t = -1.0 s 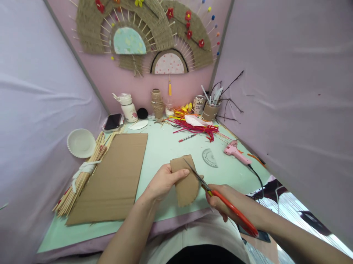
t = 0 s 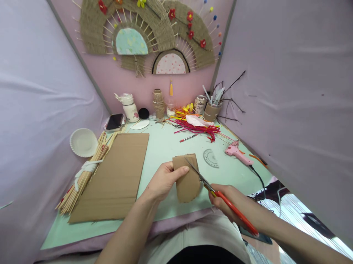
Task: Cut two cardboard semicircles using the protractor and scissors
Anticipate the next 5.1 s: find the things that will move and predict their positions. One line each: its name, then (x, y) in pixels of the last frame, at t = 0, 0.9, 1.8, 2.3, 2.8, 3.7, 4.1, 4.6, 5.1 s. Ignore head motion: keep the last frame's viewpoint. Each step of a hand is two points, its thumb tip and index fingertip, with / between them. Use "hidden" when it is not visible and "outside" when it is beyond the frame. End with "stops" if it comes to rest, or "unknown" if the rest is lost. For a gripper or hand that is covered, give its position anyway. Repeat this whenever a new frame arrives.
red and yellow handled scissors: (216, 194) (216, 191) (214, 190) (213, 190) (213, 189) (212, 191) stops
cardboard semicircle: (188, 181) (189, 186) (188, 183) (187, 182) (187, 185) (182, 184) stops
left hand: (191, 168)/(193, 171) (194, 173)/(195, 177) (195, 170)/(196, 174) (193, 168)/(194, 171) (195, 172)/(196, 174) (188, 165)/(187, 172) (188, 167)/(187, 174) (188, 166)/(187, 172) (189, 166)/(189, 176)
right hand: (209, 199)/(220, 204) (211, 197)/(224, 201) (212, 192)/(207, 199) (206, 201)/(205, 197) (206, 197)/(218, 198) (206, 203)/(203, 206) (201, 202)/(210, 208) (200, 190)/(213, 196) (202, 198)/(207, 206)

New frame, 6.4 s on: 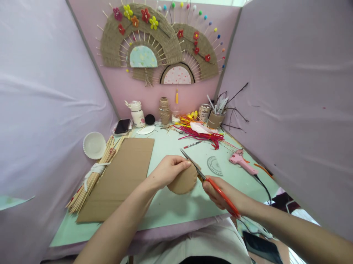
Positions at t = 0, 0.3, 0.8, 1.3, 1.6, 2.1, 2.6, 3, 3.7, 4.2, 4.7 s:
red and yellow handled scissors: (208, 182) (206, 164) (202, 163) (201, 166) (200, 166) (199, 184) (201, 188) (205, 192) (211, 192) (210, 193) (208, 183)
cardboard semicircle: (183, 178) (182, 173) (178, 173) (175, 170) (178, 172) (171, 174) (175, 180) (178, 182) (183, 183) (186, 185) (177, 179)
left hand: (192, 163)/(190, 172) (188, 158)/(187, 165) (180, 156)/(181, 163) (172, 154)/(174, 159) (183, 166)/(182, 165) (176, 167)/(175, 165) (181, 173)/(180, 170) (184, 175)/(185, 171) (189, 176)/(191, 173) (193, 180)/(195, 176) (181, 172)/(181, 169)
right hand: (198, 184)/(211, 191) (195, 171)/(202, 174) (187, 167)/(193, 167) (184, 174)/(189, 174) (185, 172)/(192, 170) (192, 201)/(199, 185) (193, 206)/(203, 191) (202, 204)/(209, 196) (206, 200)/(217, 201) (205, 202)/(217, 203) (201, 186)/(211, 192)

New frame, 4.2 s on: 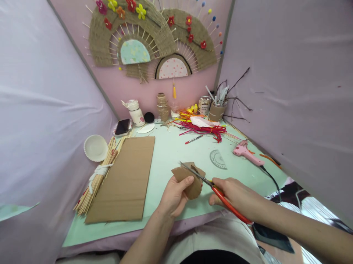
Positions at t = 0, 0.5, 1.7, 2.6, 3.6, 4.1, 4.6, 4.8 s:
red and yellow handled scissors: (213, 188) (210, 178) (196, 187) (200, 188) (204, 184) (204, 190) stops
cardboard semicircle: (187, 182) (179, 176) (168, 169) (173, 172) (169, 169) (171, 171) (176, 176) (176, 176)
left hand: (194, 176)/(196, 171) (182, 168)/(182, 166) (171, 167)/(166, 160) (173, 170)/(170, 161) (171, 168)/(168, 161) (174, 170)/(171, 164) (180, 174)/(178, 167) (180, 174)/(178, 167)
right hand: (209, 197)/(220, 198) (203, 182)/(214, 187) (190, 199)/(192, 184) (193, 194)/(202, 196) (194, 190)/(200, 193) (196, 193)/(201, 193) (199, 196)/(204, 192) (199, 197)/(205, 193)

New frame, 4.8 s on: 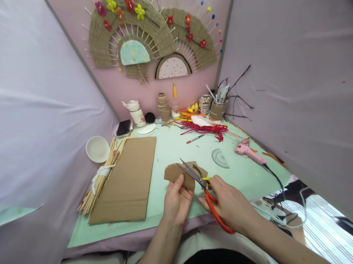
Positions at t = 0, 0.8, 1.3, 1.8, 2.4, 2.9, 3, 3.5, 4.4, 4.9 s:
red and yellow handled scissors: (207, 191) (209, 189) (211, 190) (216, 180) (211, 178) (210, 165) (213, 158) (210, 154) (201, 195) (201, 195)
cardboard semicircle: (179, 175) (181, 176) (182, 177) (182, 174) (176, 170) (180, 171) (185, 168) (170, 163) (166, 159) (169, 162)
left hand: (183, 174)/(180, 167) (184, 174)/(181, 165) (185, 175)/(183, 166) (185, 172)/(182, 163) (176, 169)/(174, 163) (180, 170)/(181, 164) (175, 170)/(179, 165) (177, 170)/(177, 169) (174, 163)/(172, 162) (177, 165)/(176, 164)
right hand: (202, 196)/(208, 192) (205, 195)/(213, 189) (208, 193)/(217, 193) (206, 183)/(219, 191) (202, 180)/(209, 190) (194, 171)/(202, 169) (199, 168)/(207, 165) (201, 166)/(208, 163) (194, 210)/(193, 203) (195, 205)/(195, 205)

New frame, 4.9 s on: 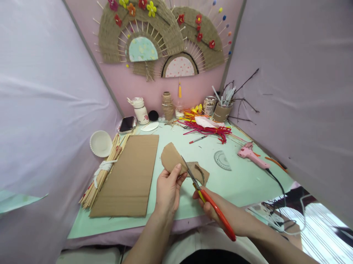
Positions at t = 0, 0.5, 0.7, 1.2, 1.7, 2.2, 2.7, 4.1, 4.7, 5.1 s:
red and yellow handled scissors: (205, 195) (205, 195) (206, 195) (208, 197) (209, 201) (214, 207) (214, 207) (214, 215) (215, 218) (213, 215)
cardboard semicircle: (173, 160) (174, 160) (175, 160) (176, 160) (178, 166) (183, 172) (184, 173) (186, 185) (192, 196) (192, 196)
left hand: (182, 163)/(179, 163) (183, 163)/(180, 164) (184, 164)/(181, 164) (185, 165)/(183, 166) (183, 164)/(181, 161) (188, 170)/(187, 169) (188, 170)/(186, 168) (185, 171)/(185, 176) (191, 179)/(190, 186) (190, 180)/(190, 186)
right hand: (199, 203)/(198, 205) (201, 200)/(205, 209) (199, 198)/(205, 209) (195, 196)/(210, 208) (201, 205)/(209, 214) (207, 205)/(212, 219) (198, 203)/(208, 218) (198, 206)/(215, 226) (205, 218)/(210, 232) (198, 210)/(203, 231)

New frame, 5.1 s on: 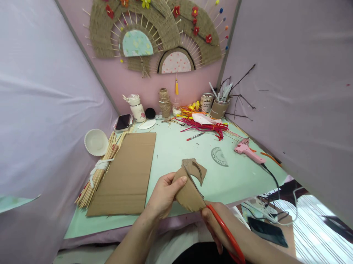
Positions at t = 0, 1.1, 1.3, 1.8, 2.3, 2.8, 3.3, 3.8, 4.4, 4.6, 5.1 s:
red and yellow handled scissors: (210, 210) (210, 207) (211, 197) (214, 174) (227, 142) (210, 148) (202, 148) (200, 146) (201, 146) (201, 146) (211, 153)
cardboard semicircle: (189, 192) (190, 200) (184, 185) (184, 179) (192, 152) (181, 151) (185, 163) (183, 159) (186, 160) (186, 160) (189, 164)
large rectangular cardboard sheet: (127, 173) (127, 173) (127, 173) (127, 173) (127, 173) (127, 173) (127, 173) (130, 174) (134, 172) (146, 169) (167, 159)
curved cardboard scrap: (195, 169) (195, 169) (195, 169) (195, 169) (238, 202) hidden hidden hidden hidden hidden hidden
left hand: (187, 176)/(187, 183) (188, 176)/(187, 182) (178, 169)/(178, 174) (175, 166)/(177, 170) (268, 238)/(253, 198) (188, 159)/(189, 159) (178, 168)/(174, 161) (108, 193)/(100, 187) (120, 187)/(101, 177) (126, 188)/(116, 176) (157, 181)/(153, 171)
right hand: (195, 206)/(201, 226) (197, 196)/(203, 221) (200, 191)/(209, 211) (196, 180)/(206, 180) (206, 152)/(218, 152) (192, 155)/(202, 157) (188, 154)/(197, 153) (187, 149)/(195, 150) (188, 152)/(197, 151) (189, 151)/(197, 151) (195, 157)/(202, 159)

